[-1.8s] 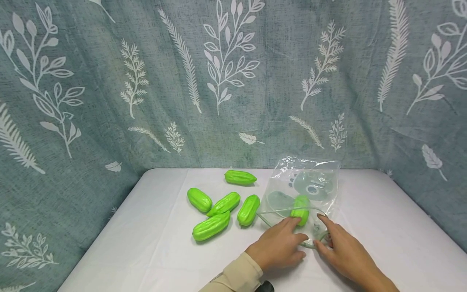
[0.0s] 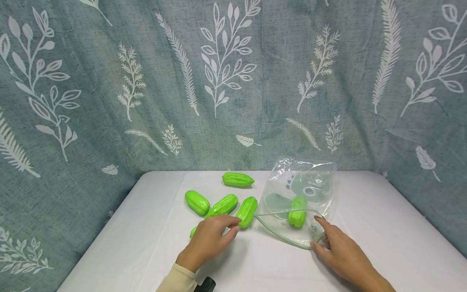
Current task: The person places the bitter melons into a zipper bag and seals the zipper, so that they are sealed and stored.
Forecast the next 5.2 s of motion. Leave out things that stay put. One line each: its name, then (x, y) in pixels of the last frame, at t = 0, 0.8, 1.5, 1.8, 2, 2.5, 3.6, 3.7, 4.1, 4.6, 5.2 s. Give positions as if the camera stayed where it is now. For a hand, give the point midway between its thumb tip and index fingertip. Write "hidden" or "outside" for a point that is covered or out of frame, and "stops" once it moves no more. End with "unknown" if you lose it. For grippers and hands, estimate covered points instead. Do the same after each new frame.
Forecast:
green bitter melon: (196, 231) (196, 231) (196, 231) (196, 231) (196, 231) (213, 228) (213, 226) (213, 226) (215, 224) stops
left hand: (245, 221) (220, 211) (211, 213) (210, 215) (210, 215) (211, 217) (215, 223) (215, 223) (215, 222) (215, 217) (216, 216)

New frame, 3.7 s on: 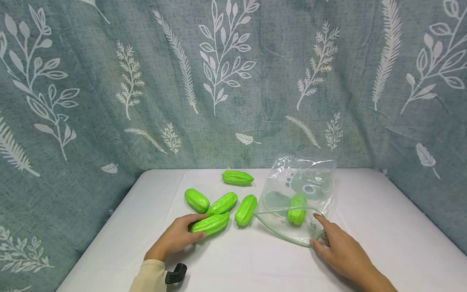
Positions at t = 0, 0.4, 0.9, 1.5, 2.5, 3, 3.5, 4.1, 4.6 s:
green bitter melon: (209, 225) (211, 222) (212, 218) (213, 219) (215, 217) (221, 215) (229, 219) (238, 226) (245, 229)
left hand: (215, 222) (214, 220) (214, 215) (215, 214) (218, 214) (223, 214) (229, 218) (237, 223) (246, 226)

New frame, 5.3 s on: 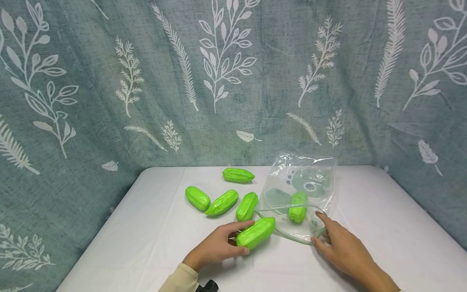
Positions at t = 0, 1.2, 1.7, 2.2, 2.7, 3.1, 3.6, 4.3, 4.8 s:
green bitter melon: (256, 233) (265, 229) (270, 227) (274, 225) (279, 222) (281, 220) (282, 218) stops
left hand: (257, 232) (267, 229) (272, 227) (276, 223) (281, 221) (283, 219) stops

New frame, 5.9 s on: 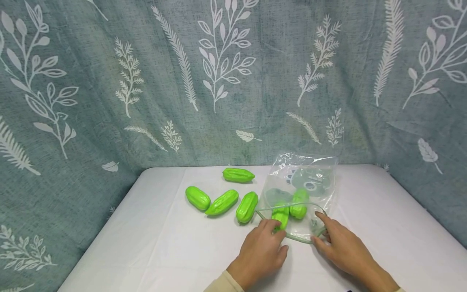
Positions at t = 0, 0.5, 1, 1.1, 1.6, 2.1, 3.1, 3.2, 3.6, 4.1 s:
green bitter melon: (281, 216) (281, 213) (280, 209) (280, 208) (280, 207) (279, 207) (279, 202) stops

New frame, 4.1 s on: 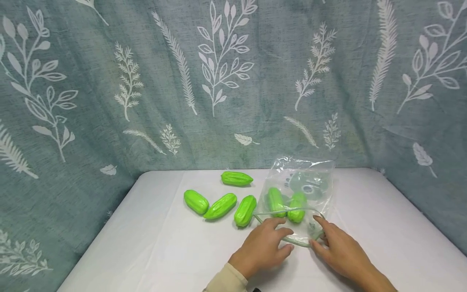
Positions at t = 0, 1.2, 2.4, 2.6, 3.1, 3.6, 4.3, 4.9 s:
left hand: (295, 234) (255, 210) (248, 210) (248, 210) (248, 211) (249, 212) (245, 206) (244, 204)

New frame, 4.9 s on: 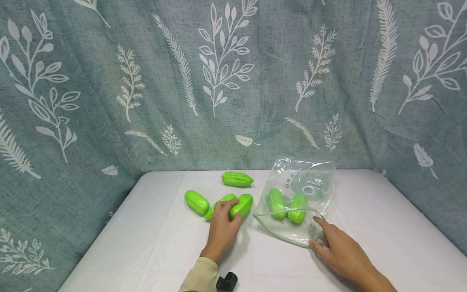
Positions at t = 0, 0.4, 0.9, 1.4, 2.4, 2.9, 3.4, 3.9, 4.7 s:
green bitter melon: (242, 207) (242, 205) (243, 204) (246, 204) (250, 206) (252, 210) (261, 216) (266, 219) (275, 227)
left hand: (244, 205) (245, 203) (246, 203) (247, 203) (251, 205) (253, 210) (260, 215) (264, 217) (273, 224)

